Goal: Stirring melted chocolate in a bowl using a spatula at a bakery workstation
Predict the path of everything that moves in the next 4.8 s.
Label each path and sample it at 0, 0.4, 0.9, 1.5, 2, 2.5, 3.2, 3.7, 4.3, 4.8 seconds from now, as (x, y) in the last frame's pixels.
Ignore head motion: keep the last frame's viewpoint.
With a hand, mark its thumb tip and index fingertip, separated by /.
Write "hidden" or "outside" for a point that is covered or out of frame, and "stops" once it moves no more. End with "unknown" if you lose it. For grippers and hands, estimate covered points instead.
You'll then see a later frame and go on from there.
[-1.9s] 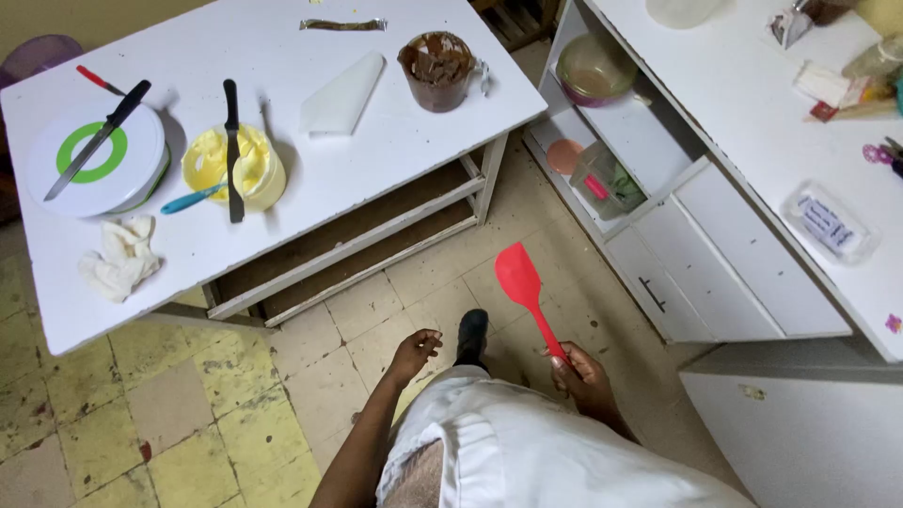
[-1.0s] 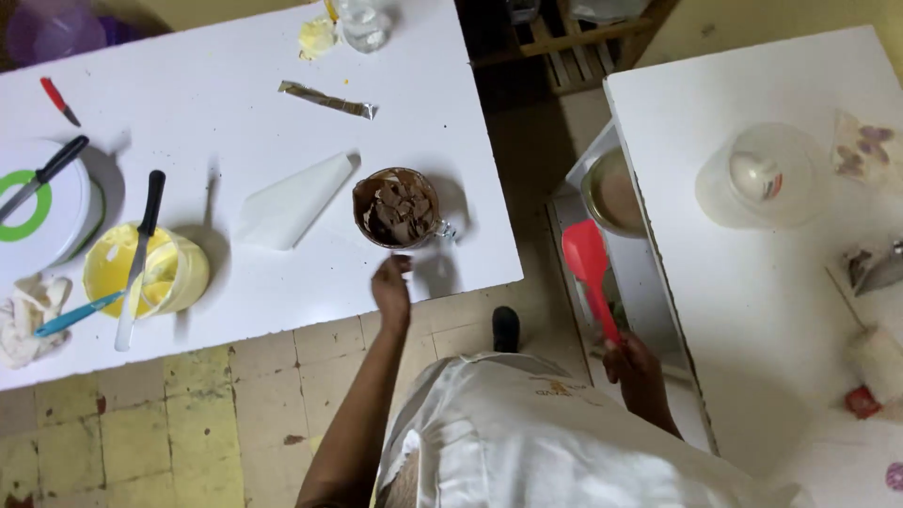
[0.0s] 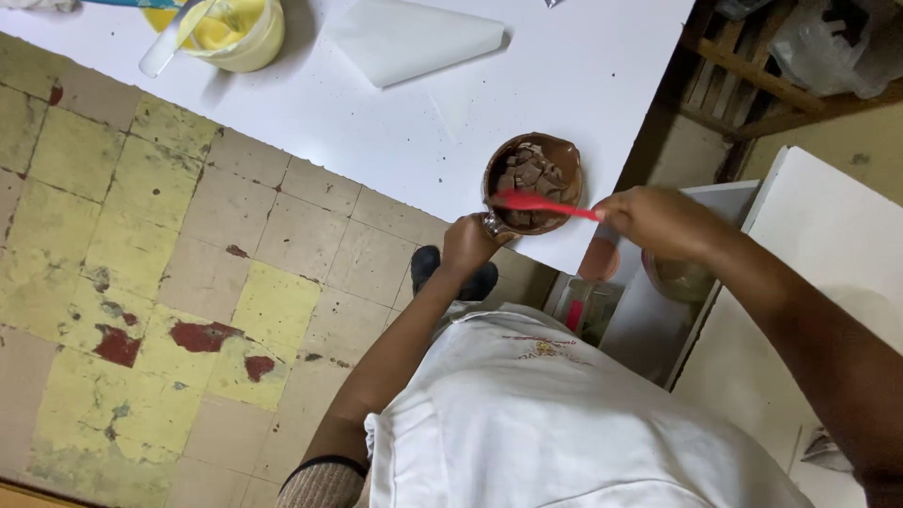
red silicone spatula: (562, 209) (561, 180) (523, 230) (591, 199) (570, 211) (582, 208) (580, 218) (565, 242) (560, 214) (624, 185)
left hand: (514, 238)/(490, 226) (495, 231)/(475, 209) (497, 234)/(479, 216) (503, 238)/(495, 222) (505, 241)/(496, 231) (506, 246)/(500, 232) (507, 242)/(496, 228) (506, 245)/(495, 232) (509, 244)/(498, 232) (506, 241)/(499, 224)
right hand: (611, 219)/(598, 229) (586, 191)/(591, 195) (539, 251)/(532, 258) (639, 227)/(617, 208) (596, 223)/(615, 239) (628, 214)/(624, 220) (592, 230)/(608, 232) (578, 260)/(552, 264) (569, 230)/(563, 229) (654, 195)/(652, 207)

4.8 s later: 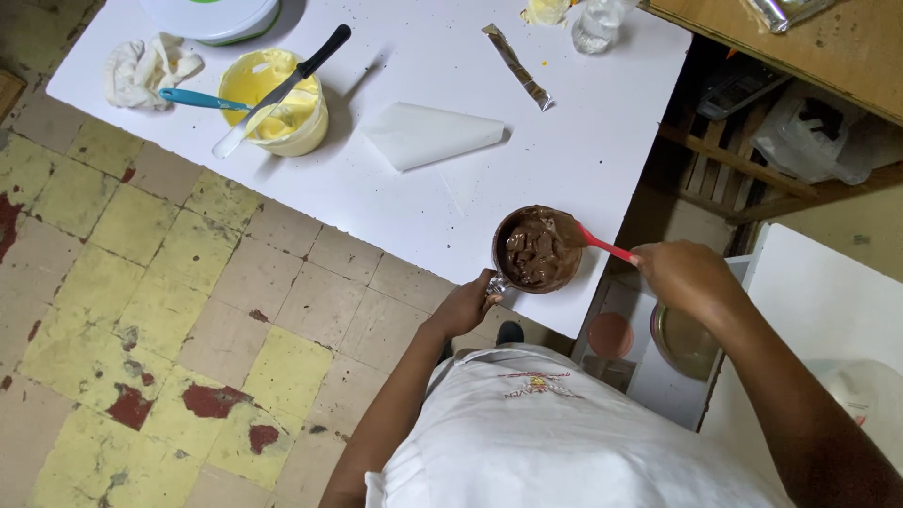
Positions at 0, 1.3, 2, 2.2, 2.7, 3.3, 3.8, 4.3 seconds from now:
red silicone spatula: (604, 246) (617, 216) (570, 241) (552, 228) (551, 227) (558, 278) (577, 281) (544, 272)
right hand: (629, 253)/(632, 265) (644, 193)/(632, 202) (595, 270)/(578, 270) (560, 251)/(562, 246) (578, 228)/(586, 238) (581, 293)/(580, 284) (596, 307)/(592, 296) (562, 278)/(553, 278)

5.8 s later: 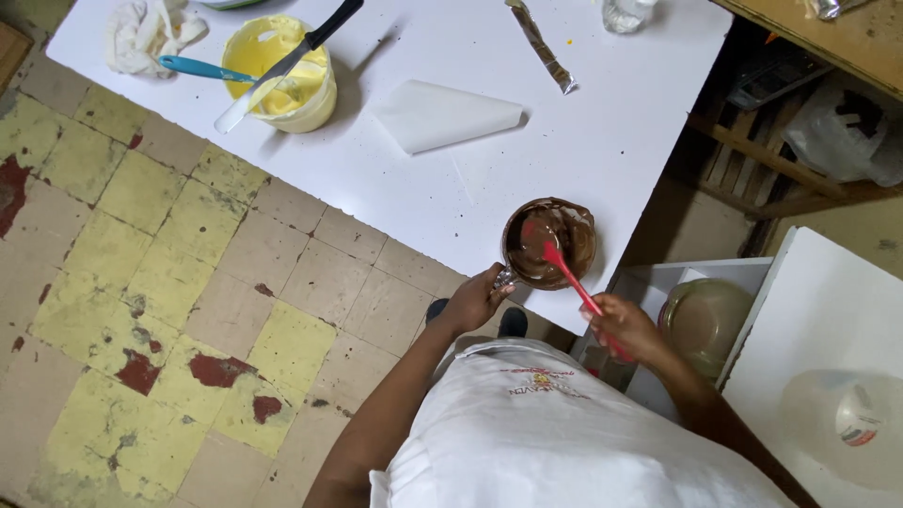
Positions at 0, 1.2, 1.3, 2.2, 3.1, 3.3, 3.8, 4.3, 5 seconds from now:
red silicone spatula: (571, 278) (596, 278) (614, 281) (645, 299) (616, 285) (605, 298) (623, 205) (583, 181) (583, 181)
jug of melted chocolate: (549, 244) (546, 245) (548, 244) (547, 243) (545, 246) (546, 246) (543, 245) (555, 236) (767, 124)
left hand: (513, 285)/(506, 275) (510, 290)/(505, 279) (512, 290)/(506, 279) (509, 285)/(505, 277) (517, 288)/(507, 271) (511, 289)/(505, 276) (505, 275)/(506, 279) (504, 263)/(499, 278) (734, 119)/(751, 88)
right hand: (595, 318)/(592, 304) (655, 321)/(631, 287) (674, 315)/(651, 291) (700, 321)/(694, 333) (666, 322)/(650, 305) (651, 329)/(637, 321) (637, 245)/(636, 226) (622, 263)/(606, 284) (753, 147)/(735, 152)

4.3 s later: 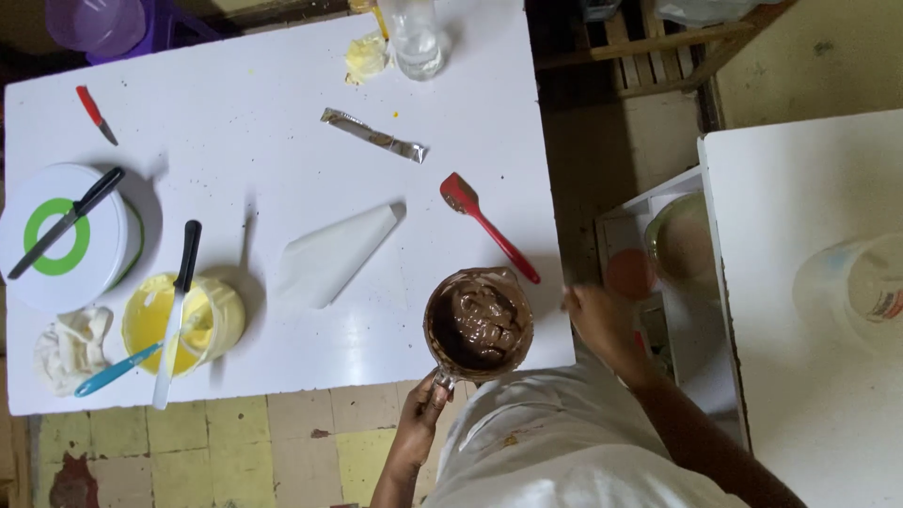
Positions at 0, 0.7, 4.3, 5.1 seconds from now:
jug of melted chocolate: (478, 323) (620, 55) hidden hidden
left hand: (445, 387)/(454, 395) (580, 87)/(575, 51) (579, 293)/(595, 251) outside
right hand: (562, 289)/(563, 311) (619, 89)/(608, 99) (659, 123)/(657, 128) (492, 506)/(508, 503)

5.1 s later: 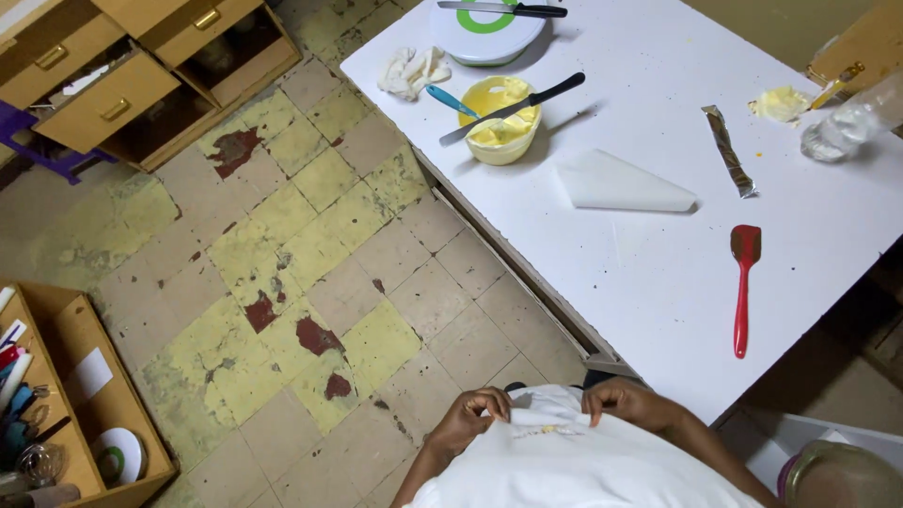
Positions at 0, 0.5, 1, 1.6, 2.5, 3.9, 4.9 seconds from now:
black-handled palette knife: (514, 109) (514, 109) (515, 107) (521, 152) (541, 175) (546, 178) (497, 111)
left hand: (499, 422)/(498, 421) (420, 306)/(431, 303) (441, 233)/(452, 235) (401, 151)/(415, 160) (403, 158)/(417, 168) (418, 163)/(431, 173) (401, 171)/(409, 183)
right hand: (596, 409)/(595, 424) (546, 247)/(535, 236) (552, 97)/(527, 73) (550, 188)/(543, 193) (571, 214)/(562, 189) (568, 221)/(567, 200) (526, 161)/(534, 143)

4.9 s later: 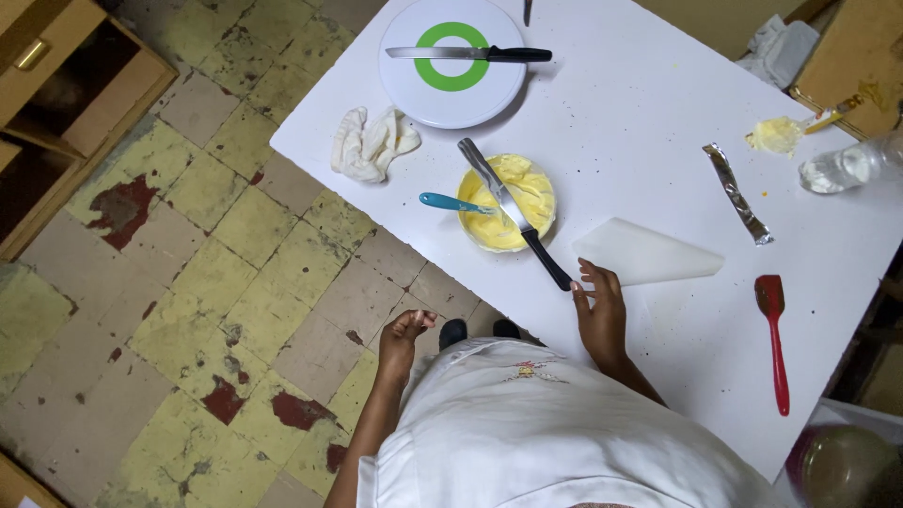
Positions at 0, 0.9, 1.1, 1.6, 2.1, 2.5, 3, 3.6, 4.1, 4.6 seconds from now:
white cloth: (372, 144) (374, 150) (341, 193) (401, 326) (557, 412) outside outside (659, 483) (590, 495) (577, 494)
left hand: (421, 310)/(434, 323) (343, 136)/(352, 141) (327, 138)/(334, 140) (397, 279)/(408, 279) (596, 437)/(599, 405) outside/(689, 506) outside outside outside/(622, 503) outside/(610, 469)
right hand: (577, 286)/(582, 263) (610, 336)/(596, 328) (521, 314)/(504, 298) (426, 372)/(411, 352) (578, 448)/(598, 428) outside outside outside/(667, 481) outside outside

